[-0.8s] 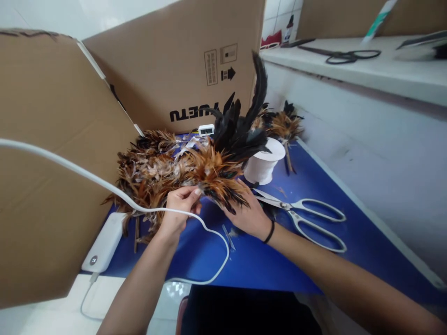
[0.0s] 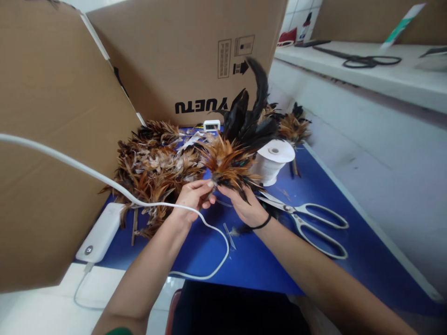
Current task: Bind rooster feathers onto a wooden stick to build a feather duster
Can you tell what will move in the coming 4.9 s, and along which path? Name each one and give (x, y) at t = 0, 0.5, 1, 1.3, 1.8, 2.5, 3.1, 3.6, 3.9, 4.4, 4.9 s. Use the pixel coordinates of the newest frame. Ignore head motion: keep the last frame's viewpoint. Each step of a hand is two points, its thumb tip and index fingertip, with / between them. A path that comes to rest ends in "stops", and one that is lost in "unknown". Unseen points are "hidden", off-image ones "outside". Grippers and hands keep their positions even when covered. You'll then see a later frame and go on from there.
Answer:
rooster feather duster on a wooden stick: (228, 164) (230, 163) (223, 161) (219, 165) (219, 166) (223, 168) (221, 168) (224, 168) (220, 169) (219, 168) (226, 172)
white ribbon strand: (225, 204) (233, 211) (242, 218) (239, 219) (238, 219) (242, 221) (242, 220) (242, 219) (241, 213) (236, 213) (236, 218)
left hand: (216, 184)/(213, 184) (216, 187)/(213, 186) (209, 185)/(206, 185) (208, 187)/(206, 188) (211, 189)/(205, 189) (219, 189)/(212, 191) (220, 189)/(216, 203) (220, 187)/(215, 199) (220, 188)/(218, 196) (216, 186)/(218, 193) (224, 190)/(216, 200)
right hand: (220, 188)/(216, 182) (217, 195)/(217, 193) (219, 187)/(214, 190) (218, 189)/(218, 194) (216, 190)/(217, 195) (220, 189)/(219, 193) (222, 188)/(226, 198) (223, 186)/(227, 196) (232, 177)/(232, 189) (232, 183)/(231, 183) (224, 191)/(228, 189)

